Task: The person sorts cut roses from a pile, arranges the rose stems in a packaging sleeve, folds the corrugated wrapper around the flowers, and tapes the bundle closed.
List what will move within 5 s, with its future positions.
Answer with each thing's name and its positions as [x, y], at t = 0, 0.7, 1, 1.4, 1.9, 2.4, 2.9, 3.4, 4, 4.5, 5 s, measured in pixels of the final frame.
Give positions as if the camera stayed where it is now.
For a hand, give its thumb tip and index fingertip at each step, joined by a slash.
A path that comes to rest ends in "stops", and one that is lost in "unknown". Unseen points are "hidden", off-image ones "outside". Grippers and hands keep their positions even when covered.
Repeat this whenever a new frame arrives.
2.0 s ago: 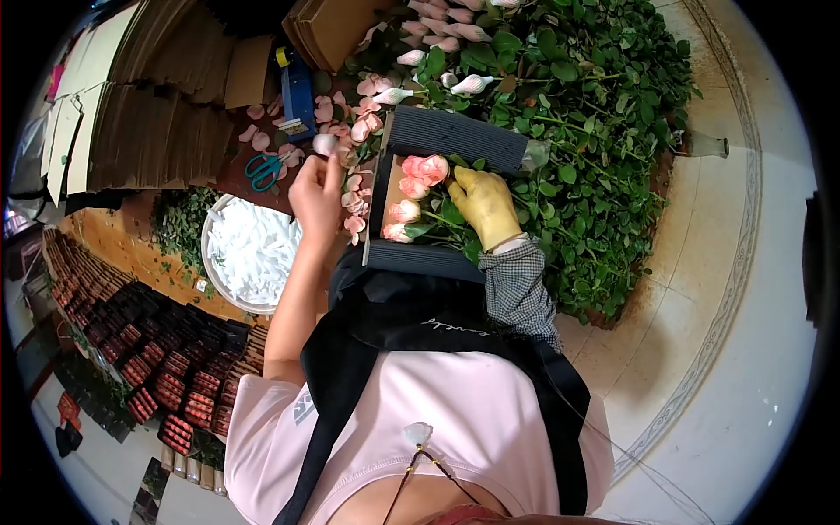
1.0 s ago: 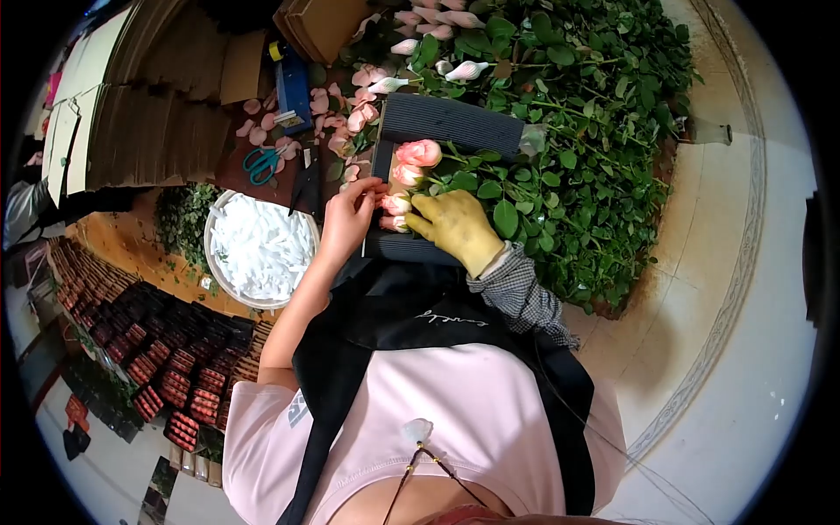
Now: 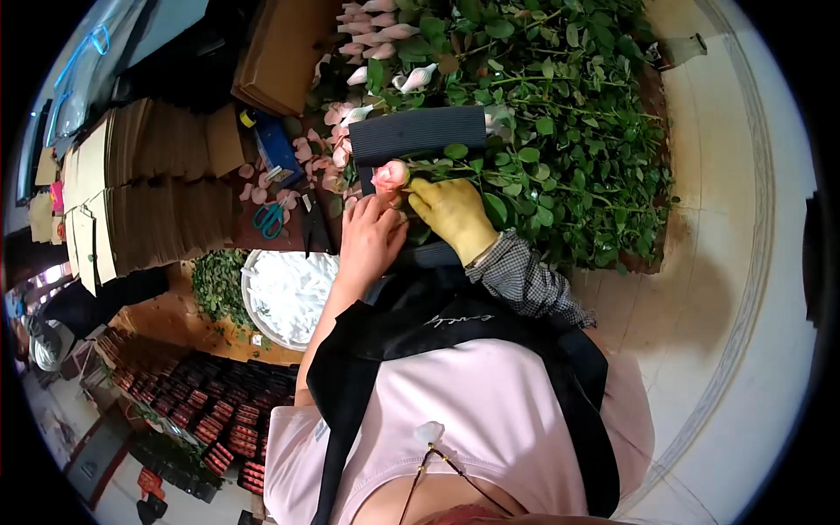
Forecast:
black corrugated wrapper: [423, 173] [423, 173] [423, 173] [423, 173] [423, 173] [423, 173] [423, 173] [423, 173] [439, 193] [441, 206] [424, 197]
small brown cardboard piece: [226, 139] [226, 139] [226, 139] [226, 139] [226, 139] [225, 130] [295, 220] [408, 202] [410, 203] [402, 195] [405, 176]
left hand: [403, 226]/[397, 216] [393, 192]/[380, 174] [396, 192]/[381, 174] [392, 194]/[379, 177] [330, 221]/[330, 213] [248, 147]/[225, 137] [295, 252]/[310, 223] [370, 206]/[356, 197] [413, 240]/[413, 179] [402, 217]/[408, 179] [398, 208]/[399, 174]
right hand: [410, 201]/[416, 197] [428, 193]/[423, 170] [415, 191]/[407, 161] [403, 184]/[399, 167] [400, 186]/[393, 162] [435, 212]/[432, 179] [401, 245]/[397, 198] [417, 200]/[416, 188] [424, 253]/[412, 226] [461, 222]/[470, 163] [426, 198]/[434, 185]

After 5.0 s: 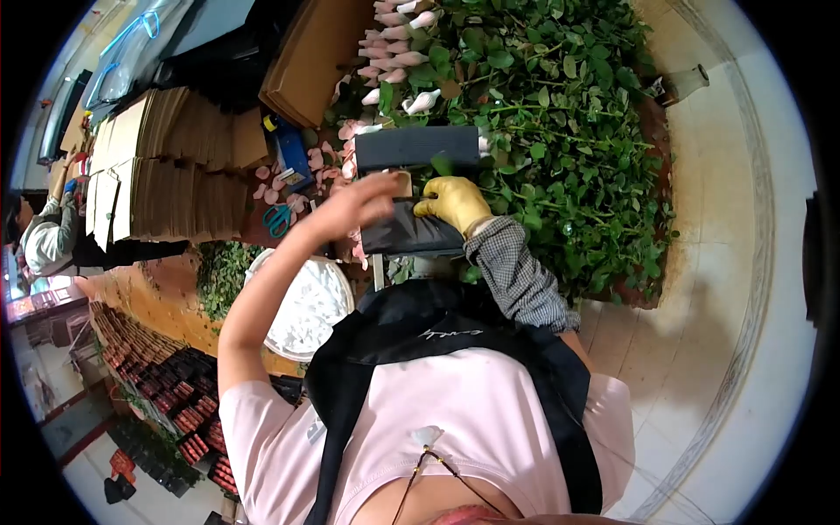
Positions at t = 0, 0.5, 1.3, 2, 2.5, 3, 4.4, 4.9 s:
black stapler: [314, 225] [314, 225] [314, 225] [315, 222] [356, 231] [348, 262] [335, 216] [352, 202]
left hand: [391, 212]/[396, 183] [392, 242]/[403, 203] [388, 223]/[379, 214] [326, 231]/[306, 222] [344, 263]/[332, 218] [357, 280]/[344, 259] [337, 228]/[343, 229] [357, 202]/[357, 214]
right hand: [419, 208]/[428, 198] [421, 159]/[425, 138] [405, 198]/[397, 166] [399, 224]/[387, 206] [399, 224]/[386, 205] [402, 221]/[384, 203] [397, 218]/[383, 202] [395, 214]/[382, 200]

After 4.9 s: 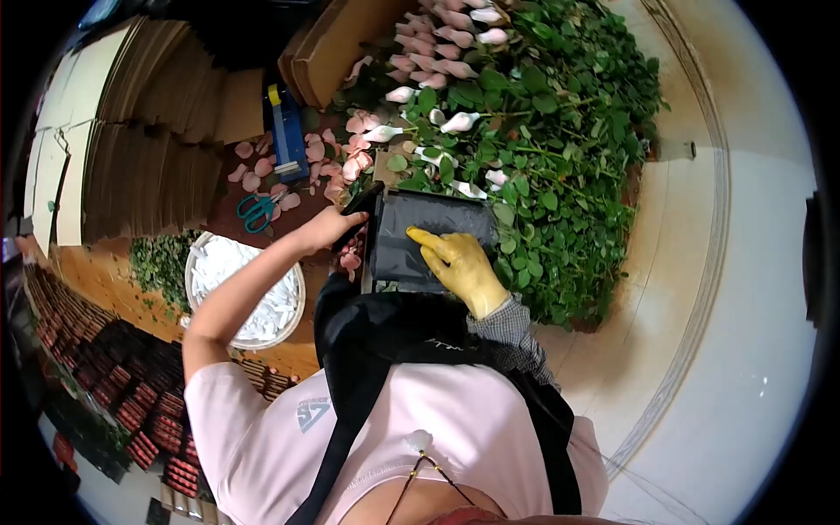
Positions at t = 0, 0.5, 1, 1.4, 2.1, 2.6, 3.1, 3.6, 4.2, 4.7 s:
black stapler: [357, 213] [348, 204] [515, 292] [493, 277] [495, 292] [365, 298] [313, 216] [303, 220] stops
short strip of clear tape: hidden hidden hidden hidden hidden hidden hidden [295, 185] [421, 244] hidden
left hand: [365, 215]/[361, 227] [344, 236]/[345, 222] [454, 276]/[475, 226] [436, 264]/[450, 248] [397, 254]/[405, 236] [403, 317]/[389, 297] [309, 235]/[288, 212] [279, 248]/[270, 233] [273, 239]/[269, 227] [265, 223]/[263, 212]
right hand: [424, 250]/[414, 232] [468, 298]/[469, 271] [505, 307]/[497, 305] [492, 303]/[500, 297] [492, 307]/[481, 302] [394, 329]/[394, 291] [280, 132]/[291, 126] [295, 192]/[305, 185] [426, 250]/[447, 271] [278, 127]/[287, 124]

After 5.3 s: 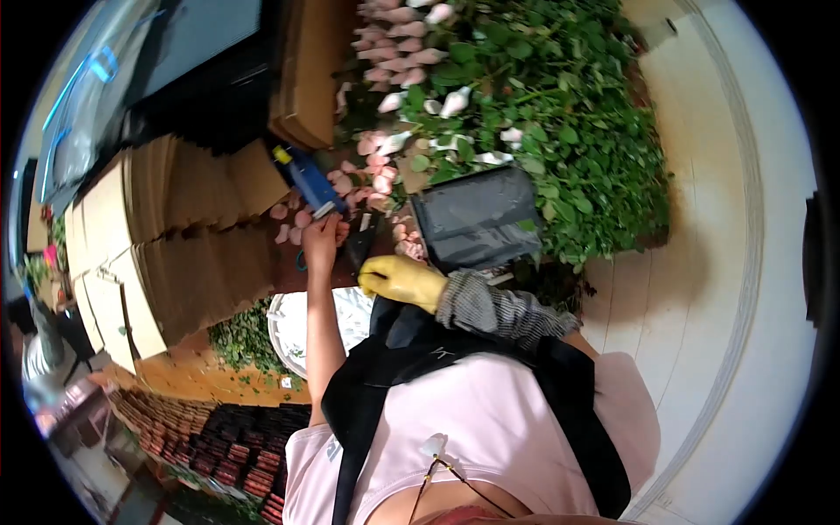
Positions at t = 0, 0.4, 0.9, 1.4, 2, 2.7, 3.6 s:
long strip of clear tape: [344, 249] [488, 239] [595, 247] [565, 200] [569, 216] [513, 206] [535, 202]
left hand: [336, 213]/[344, 219] [452, 187]/[455, 187] [584, 233]/[583, 229] [531, 167]/[536, 137] [539, 206]/[544, 192] [450, 221]/[441, 192] [422, 256]/[409, 242]
right hand: [362, 282]/[365, 286] [504, 290]/[500, 295] [570, 262]/[564, 269] [577, 227]/[564, 239] [570, 236]/[559, 248] [508, 245]/[508, 232] [551, 268]/[550, 260]

